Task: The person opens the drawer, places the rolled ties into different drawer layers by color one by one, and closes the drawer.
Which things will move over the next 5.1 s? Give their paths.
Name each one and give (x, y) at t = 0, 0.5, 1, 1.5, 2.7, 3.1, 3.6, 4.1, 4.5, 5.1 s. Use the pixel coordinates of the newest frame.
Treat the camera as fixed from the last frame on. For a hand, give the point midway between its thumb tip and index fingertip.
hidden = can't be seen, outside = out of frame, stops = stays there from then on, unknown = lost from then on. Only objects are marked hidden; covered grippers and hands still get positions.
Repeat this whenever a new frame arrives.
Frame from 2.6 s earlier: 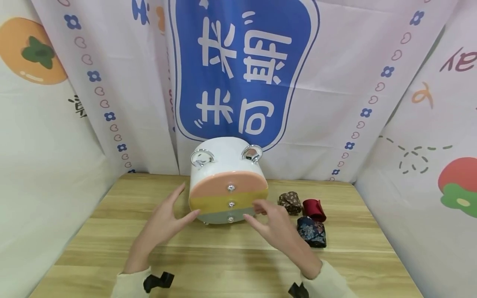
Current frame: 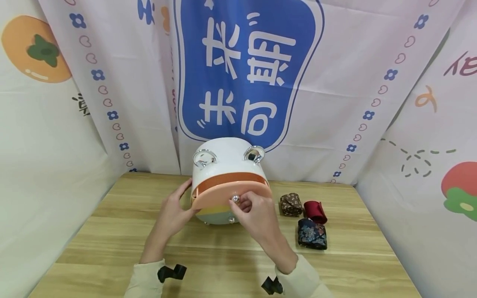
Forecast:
peach-pink drawer with silver knob: (231, 190) (232, 195) (232, 198) (233, 200) stops
right hand: (227, 204) (229, 210) (228, 216) (229, 219) (235, 230) (272, 224) (314, 205) (312, 208) (307, 212) (308, 210)

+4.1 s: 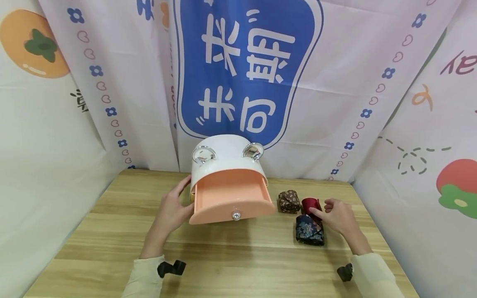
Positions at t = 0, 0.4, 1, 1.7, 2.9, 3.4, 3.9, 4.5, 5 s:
rolled red tie: (312, 207) (313, 207) (313, 206) (314, 201) (295, 184) (275, 179) (252, 179) (236, 184) (232, 188)
right hand: (310, 206) (305, 209) (306, 207) (308, 202) (288, 183) (268, 181) (245, 179) (229, 186) (226, 189)

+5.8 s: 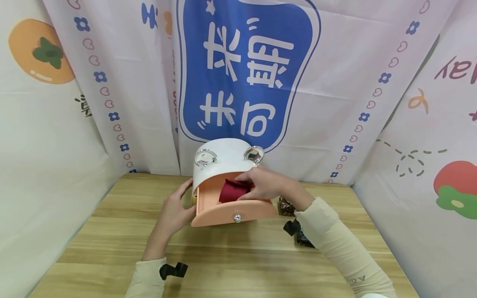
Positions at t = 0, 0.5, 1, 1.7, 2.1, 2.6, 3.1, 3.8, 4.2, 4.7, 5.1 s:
peach-pink drawer with silver knob: (233, 203) (233, 203) (233, 203) (233, 203) (233, 203) (233, 203) (233, 200) (232, 194) (232, 190) (231, 186) (231, 184)
right hand: (229, 192) (239, 185) (245, 192) (245, 223) (235, 229) (225, 227) (223, 223) (224, 212) (222, 205) (222, 198) (222, 196)

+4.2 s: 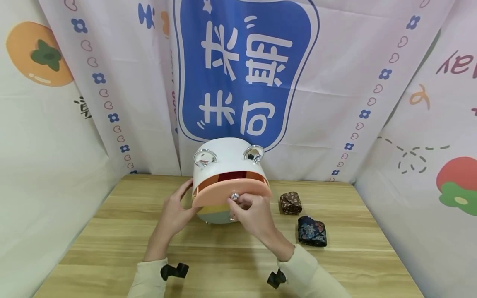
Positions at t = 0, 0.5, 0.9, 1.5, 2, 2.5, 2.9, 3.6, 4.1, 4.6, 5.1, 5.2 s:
yellow drawer with silver knob: (216, 209) (216, 209) (216, 209) (216, 209) (216, 209) (228, 202) (228, 202) (230, 203) (231, 205) (231, 207) stops
right hand: (222, 205) (222, 198) (222, 195) (222, 195) (230, 199) (227, 208) (224, 208) (224, 210) (225, 213) (226, 219) (227, 223) (226, 225)

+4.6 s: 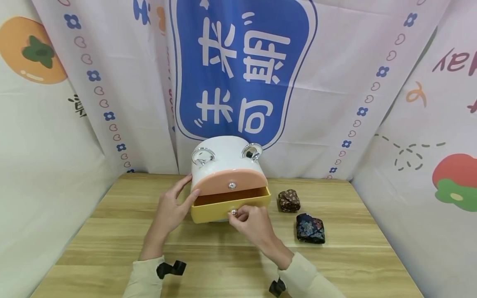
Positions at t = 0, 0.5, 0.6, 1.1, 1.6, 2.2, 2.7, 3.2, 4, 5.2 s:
yellow drawer with silver knob: (230, 205) (231, 208) (231, 209) (232, 211) (232, 214) (233, 218) stops
right hand: (225, 217) (225, 222) (225, 224) (226, 229) (226, 235) (227, 243) (230, 247) (265, 248) (298, 197) (286, 197)

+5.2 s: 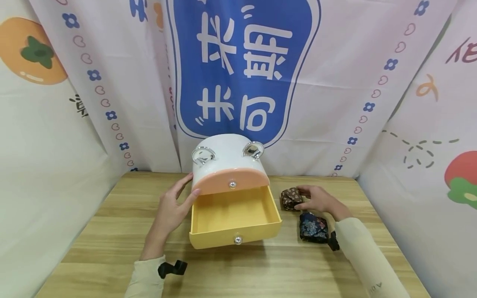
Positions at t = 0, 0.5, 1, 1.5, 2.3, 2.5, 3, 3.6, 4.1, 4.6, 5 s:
rolled brown patterned tie: (291, 199) (292, 200) (297, 196) (300, 195) (295, 190) (291, 191) (275, 191) (254, 199) (244, 207) (238, 210) (235, 212)
right hand: (289, 196) (289, 196) (293, 191) (296, 192) (293, 187) (288, 186) (271, 187) (252, 194) (244, 200) (236, 206) (233, 208)

